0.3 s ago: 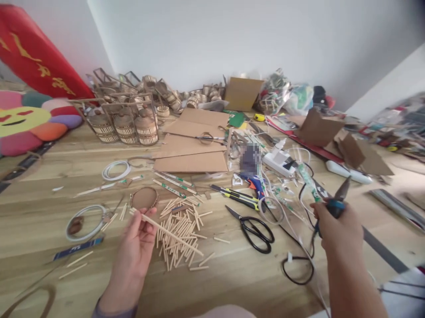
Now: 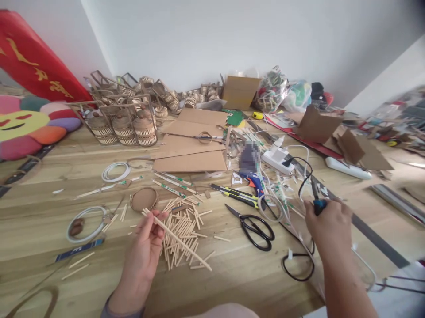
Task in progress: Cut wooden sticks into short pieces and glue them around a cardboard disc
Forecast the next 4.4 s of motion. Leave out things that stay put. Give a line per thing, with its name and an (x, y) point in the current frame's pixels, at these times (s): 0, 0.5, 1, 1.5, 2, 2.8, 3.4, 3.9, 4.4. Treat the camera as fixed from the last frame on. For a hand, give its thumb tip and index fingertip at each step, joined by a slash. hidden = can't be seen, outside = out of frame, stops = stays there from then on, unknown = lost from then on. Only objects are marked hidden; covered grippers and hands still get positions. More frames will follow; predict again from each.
blue-handled pliers: (319, 203) (201, 242) (215, 215) (211, 214) (207, 231) (228, 252) (217, 252) stops
wooden chopstick: (177, 238) (179, 230) (204, 203) (198, 202) (179, 205) (199, 220) (208, 226) stops
wooden chopstick: (178, 240) (176, 234) (192, 240) stops
short wooden stick piece: hidden hidden hidden hidden (189, 240) (195, 255) (199, 257) stops
left hand: (156, 211)/(157, 214) (171, 215)/(175, 218) (189, 224)/(191, 219) (204, 238)/(208, 246) (193, 226)/(195, 234) (202, 245)/(206, 248) (209, 255)/(213, 264) (209, 256)/(213, 269) (209, 256)/(213, 271)
right hand: (305, 199)/(316, 203) (196, 253)/(194, 249) (202, 224)/(208, 222) (198, 220)/(204, 218) (195, 244)/(197, 228) (224, 271)/(224, 268) (218, 275)/(212, 266) (222, 275)/(213, 267) (222, 271)/(217, 267)

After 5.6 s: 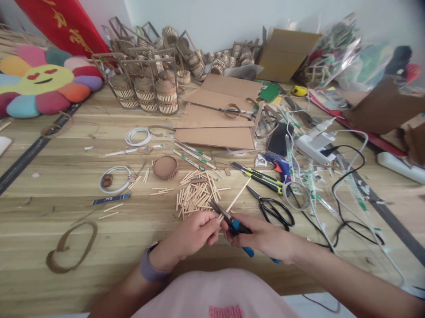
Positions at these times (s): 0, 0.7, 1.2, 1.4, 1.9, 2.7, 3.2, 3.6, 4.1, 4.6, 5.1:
blue-handled pliers: (234, 225) (247, 206) (228, 200) (226, 198) (233, 204) (230, 204) (222, 210) (247, 221) (237, 225) stops
wooden chopstick: (234, 200) (220, 176) (242, 187) (245, 186) (235, 191) (217, 187) (210, 181) (215, 188) (228, 203) stops
short wooden stick piece: (218, 219) hidden hidden hidden hidden hidden hidden (209, 206) (218, 219) (218, 219) (216, 215)
left hand: (223, 219)/(224, 233) (207, 201)/(211, 212) (209, 213)/(209, 222) (208, 209)/(209, 220) (217, 201)/(216, 212) (220, 206)/(217, 218) (218, 203)/(218, 212) (216, 207)/(217, 216) (229, 221)/(227, 232) (228, 222)/(226, 234) (225, 218)/(220, 228)
right hand: (234, 243)/(229, 234) (235, 209)/(235, 205) (222, 201)/(222, 196) (221, 199)/(220, 194) (224, 207)/(222, 205) (218, 208)/(216, 197) (211, 217)/(212, 203) (238, 228)/(238, 228) (228, 238)/(223, 235) unknown

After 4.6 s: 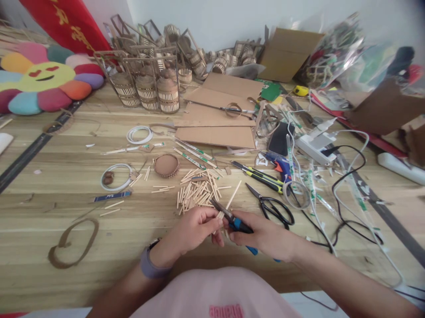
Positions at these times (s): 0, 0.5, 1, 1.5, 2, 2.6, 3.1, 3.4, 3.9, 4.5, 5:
blue-handled pliers: (236, 222) (235, 222) (234, 222) (234, 218) (239, 201) (231, 197) (227, 198) (225, 197) (224, 196) (239, 195) (238, 201)
wooden chopstick: (230, 202) (230, 199) (230, 199) (230, 195) (221, 202) (220, 204) (217, 205) (215, 205) (215, 202) (236, 211) (228, 213)
left hand: (229, 220)/(226, 231) (225, 216)/(221, 225) (224, 212)/(223, 225) (221, 209)/(220, 223) (217, 208)/(213, 222) (211, 211)/(211, 217) (208, 208)/(207, 216) (206, 209)/(206, 216) (203, 208)/(206, 216) (218, 212)/(207, 226) (220, 220)/(213, 233)

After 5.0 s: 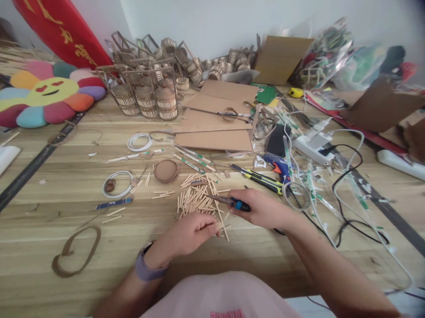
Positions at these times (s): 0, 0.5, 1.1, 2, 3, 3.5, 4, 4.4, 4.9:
blue-handled pliers: (236, 204) (230, 203) (223, 205) (216, 209) hidden hidden hidden (233, 221) (231, 221)
wooden chopstick: (227, 216) (220, 215) (215, 212) hidden (224, 207) stops
left hand: (219, 223)/(213, 236) (222, 210)/(217, 222) (222, 212)/(219, 226) (215, 203)/(213, 208) (228, 216)/(226, 229) (229, 216)/(227, 232) (228, 217)/(221, 235) (223, 217)/(217, 236) (222, 212)/(221, 229)
right hand: (230, 207)/(233, 211) (227, 209)/(216, 202) (222, 211)/(206, 192) (209, 216)/(207, 191) unknown

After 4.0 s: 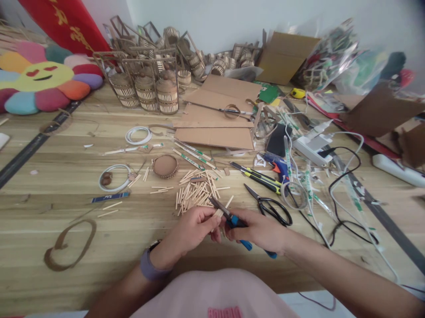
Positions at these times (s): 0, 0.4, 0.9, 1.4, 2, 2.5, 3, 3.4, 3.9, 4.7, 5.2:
blue-handled pliers: hidden (232, 219) (231, 219) (232, 219) (231, 205) (248, 207) (225, 199) (224, 202) (219, 202) (234, 192) (238, 188)
wooden chopstick: (226, 206) (226, 205) (224, 204) (225, 204) (217, 208) hidden hidden hidden hidden hidden hidden
wooden chopstick: (220, 215) (220, 215) (220, 215) (220, 215) (220, 215) (220, 215) (220, 215) (220, 215) (220, 199) (219, 176) (228, 169)
short wooden stick piece: (217, 215) (216, 213) (215, 212) (215, 211) hidden hidden hidden (208, 213) (201, 199) hidden hidden
left hand: (228, 215)/(220, 232) (223, 215)/(216, 233) (223, 209)/(220, 226) (222, 210)/(220, 225) (215, 212)/(212, 224) (218, 209)/(214, 227) (222, 208)/(217, 218) (218, 202)/(214, 213) (211, 197)/(209, 207) (207, 199)/(211, 201) (210, 201)/(213, 203)

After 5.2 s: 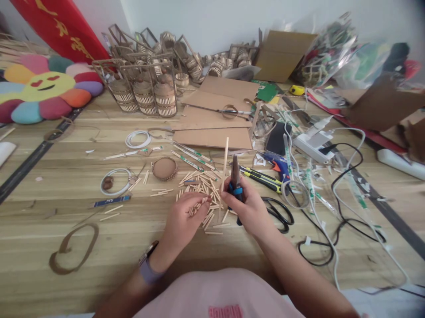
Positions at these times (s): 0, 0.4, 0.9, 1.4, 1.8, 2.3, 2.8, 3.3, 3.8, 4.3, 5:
blue-handled pliers: (236, 188) (229, 187) (225, 206) (224, 209) (220, 219) (217, 219) (240, 222) (233, 223) stops
wooden chopstick: (224, 170) (222, 169) (197, 174) (199, 174) (198, 179) (200, 180) (215, 185) (224, 198) stops
left hand: (208, 202)/(212, 204) (216, 208)/(218, 219) (212, 199)/(207, 208) (216, 203)/(213, 210) (217, 207)/(217, 213) (218, 209)/(219, 217) (224, 217)/(219, 226) (227, 227)/(224, 233) (226, 227)/(223, 237) (227, 225)/(222, 237) (224, 221)/(219, 232)
right hand: (222, 192)/(226, 191) (217, 189)/(219, 188) (207, 213)/(216, 200) (206, 218)/(214, 202) (208, 223)/(210, 225) (216, 240)/(210, 230) (244, 242)/(235, 236) (241, 245)/(230, 238) (241, 241)/(232, 237) (238, 242)/(229, 237) (238, 243)/(230, 236)

